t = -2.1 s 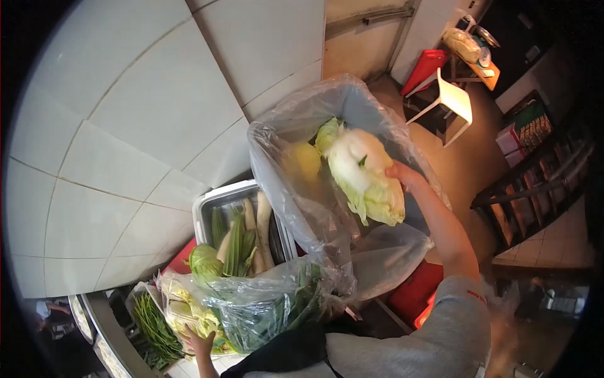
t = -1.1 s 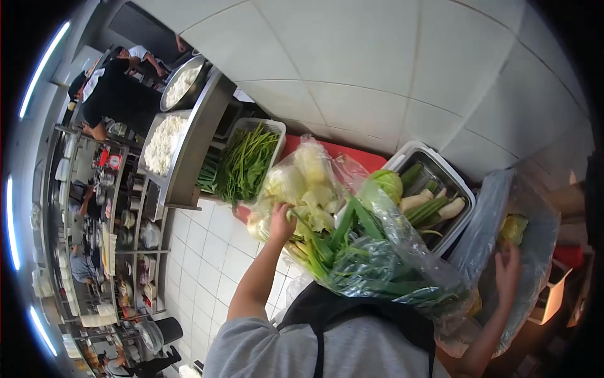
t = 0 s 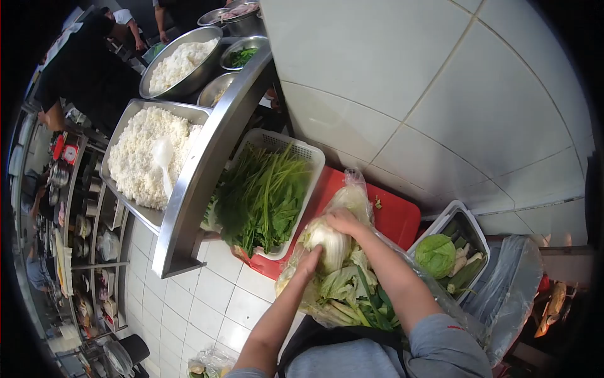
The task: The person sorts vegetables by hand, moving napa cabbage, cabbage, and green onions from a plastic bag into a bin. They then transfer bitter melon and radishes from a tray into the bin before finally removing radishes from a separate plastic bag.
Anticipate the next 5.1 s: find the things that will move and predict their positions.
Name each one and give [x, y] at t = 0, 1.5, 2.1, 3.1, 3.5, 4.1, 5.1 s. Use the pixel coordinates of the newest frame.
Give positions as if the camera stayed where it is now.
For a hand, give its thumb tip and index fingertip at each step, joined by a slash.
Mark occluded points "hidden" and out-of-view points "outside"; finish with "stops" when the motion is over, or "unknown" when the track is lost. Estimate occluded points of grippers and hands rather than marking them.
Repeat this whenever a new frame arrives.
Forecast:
napa cabbage: [328, 246] [399, 255] [435, 240] [442, 246] [430, 248] [411, 236] [409, 269]
napa cabbage leaf: hidden [361, 215] [347, 249] hidden hidden hidden hidden
left hand: [318, 244]/[310, 241] [359, 245]/[357, 235] [333, 240]/[351, 232] [420, 293]/[409, 245] [406, 277]/[402, 250] [353, 262]/[361, 249] [363, 262]/[374, 268]
right hand: [328, 214]/[327, 217] [432, 258]/[406, 239] [449, 254]/[433, 230] [444, 248]/[422, 230] [432, 252]/[415, 232] [412, 241]/[404, 227] [415, 255]/[402, 242]

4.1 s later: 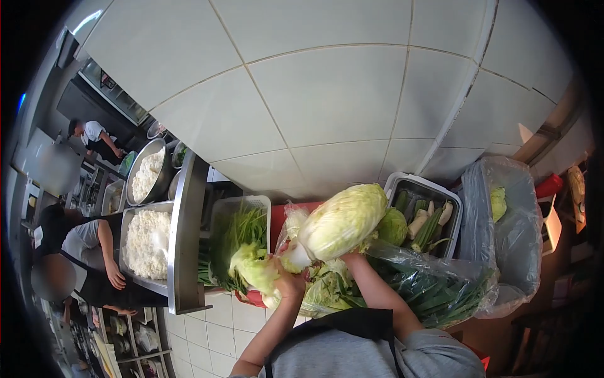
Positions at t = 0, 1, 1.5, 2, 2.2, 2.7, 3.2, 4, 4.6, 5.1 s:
napa cabbage: [343, 221] [346, 246] [343, 250] [324, 249] [317, 248] [262, 256] [266, 264] [274, 269] [273, 267] [283, 259]
napa cabbage leaf: hidden hidden [280, 251] [296, 255] hidden hidden hidden hidden hidden hidden
left hand: [279, 255]/[284, 245] [305, 257]/[322, 259] [299, 263]/[293, 259] [301, 263]/[292, 246] [291, 253]/[303, 251] [262, 258]/[280, 253] [242, 270]/[261, 256] [251, 272]/[271, 258] [249, 271]/[268, 256] unknown
right hand: [355, 225]/[341, 217] [358, 234]/[342, 230] [354, 237]/[338, 234] unknown

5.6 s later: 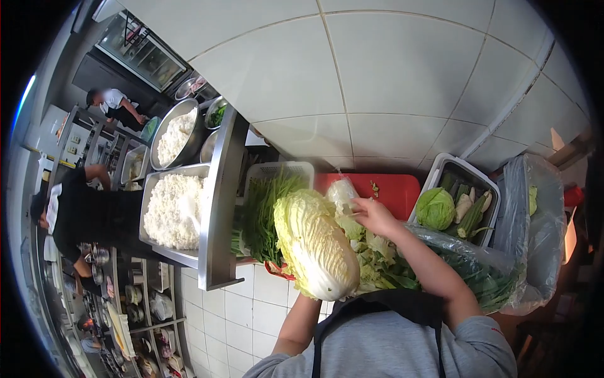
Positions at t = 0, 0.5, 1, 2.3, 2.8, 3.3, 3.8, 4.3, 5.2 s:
napa cabbage: [356, 221] [377, 208] [572, 228] [524, 242] stops
napa cabbage: [311, 270] [311, 270] [311, 270] [311, 270] [311, 270] [311, 270] [325, 270] [330, 265] [345, 252]
clear plastic bag of vegetables: [401, 260] [401, 260] [401, 260] [401, 260] [401, 260] [379, 264] [347, 253] [353, 249] [426, 267]
right hand: [351, 217]/[352, 202] [390, 254]/[406, 195] [564, 252]/[569, 227] [531, 253]/[531, 251] [534, 234]/[535, 219] [370, 270]/[364, 263] [311, 255]/[311, 260] [324, 274]/[314, 256] [350, 229]/[357, 228]

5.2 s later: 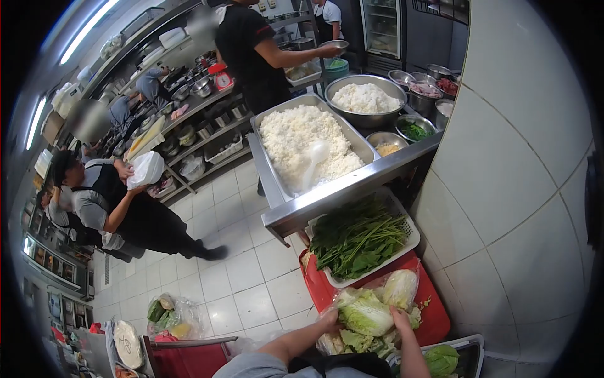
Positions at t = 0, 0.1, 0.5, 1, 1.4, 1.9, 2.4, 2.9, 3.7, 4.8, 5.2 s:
napa cabbage: [364, 313] [365, 312] [383, 317] [426, 334] [409, 320] [418, 326] outside hidden outside stops
clear plastic bag of vegetables: [377, 335] [377, 335] [377, 335] [377, 335] [377, 335] [377, 335] [377, 335] [377, 335] outside [394, 343] [394, 335]
left hand: [344, 317]/[346, 312] [343, 298]/[350, 304] [367, 292]/[378, 301] [416, 323]/[420, 291] [380, 307]/[401, 305] [407, 303]/[417, 300] outside unknown
right hand: [391, 307]/[393, 310] [391, 308]/[390, 311] [412, 325]/[404, 322] [441, 358]/[431, 343] outside/[437, 350] [407, 369]/[460, 334] unknown

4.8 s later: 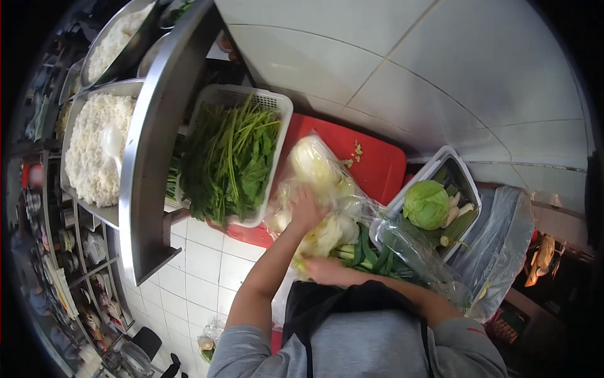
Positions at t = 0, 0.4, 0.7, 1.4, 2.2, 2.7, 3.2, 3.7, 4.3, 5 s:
napa cabbage: [314, 164] [314, 164] [314, 164] [316, 158] [333, 193] [286, 248] [428, 251] [506, 277] [492, 270] [490, 269]
clear plastic bag of vegetables: [359, 236] [350, 232] [349, 229] [361, 197] [361, 197] [372, 239] [350, 243] stops
left hand: [325, 209]/[309, 187] [288, 218]/[291, 197] [319, 236]/[320, 217] [305, 163]/[299, 146] [316, 163]/[326, 163] [263, 242]/[287, 229] [447, 240]/[433, 219] [509, 287]/[519, 265] [495, 269]/[505, 260] [410, 216]/[408, 203]
right hand: [312, 264]/[308, 259] [343, 229]/[342, 223] [340, 239]/[340, 220] [317, 175]/[328, 144] [347, 207]/[343, 173] [359, 223]/[356, 203] [477, 267]/[476, 215] [513, 282]/[508, 273] [497, 275]/[499, 271] [455, 238]/[456, 230]

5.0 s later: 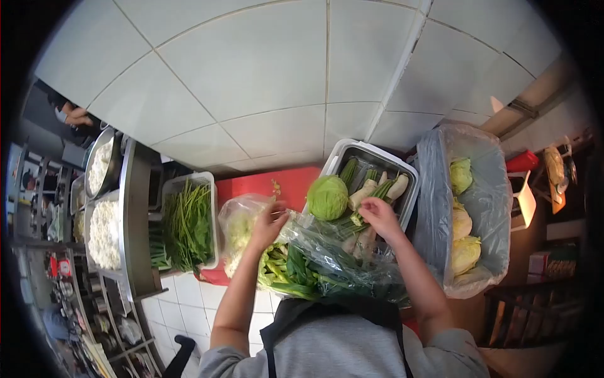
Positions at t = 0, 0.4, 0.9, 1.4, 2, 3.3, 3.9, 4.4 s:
round green cabbage: [327, 198] [323, 189] [480, 169] [463, 170] [465, 166] stops
clear plastic bag of vegetables: [316, 257] [316, 257] [316, 257] [316, 257] [316, 257] [296, 257] [292, 240] [305, 239]
left hand: [288, 213]/[285, 204] [307, 187]/[328, 187] [423, 177]/[418, 164] [330, 195]/[327, 185] [249, 208]/[247, 200] [243, 244]/[228, 235] [220, 231]/[215, 226] [246, 265]/[223, 252]
right hand: [358, 212]/[361, 204] [316, 200]/[335, 171] [497, 178]/[492, 169] [467, 171]/[475, 174] [390, 160]/[389, 149] [274, 219]/[269, 214] [308, 196]/[306, 186] [386, 295]/[397, 280]

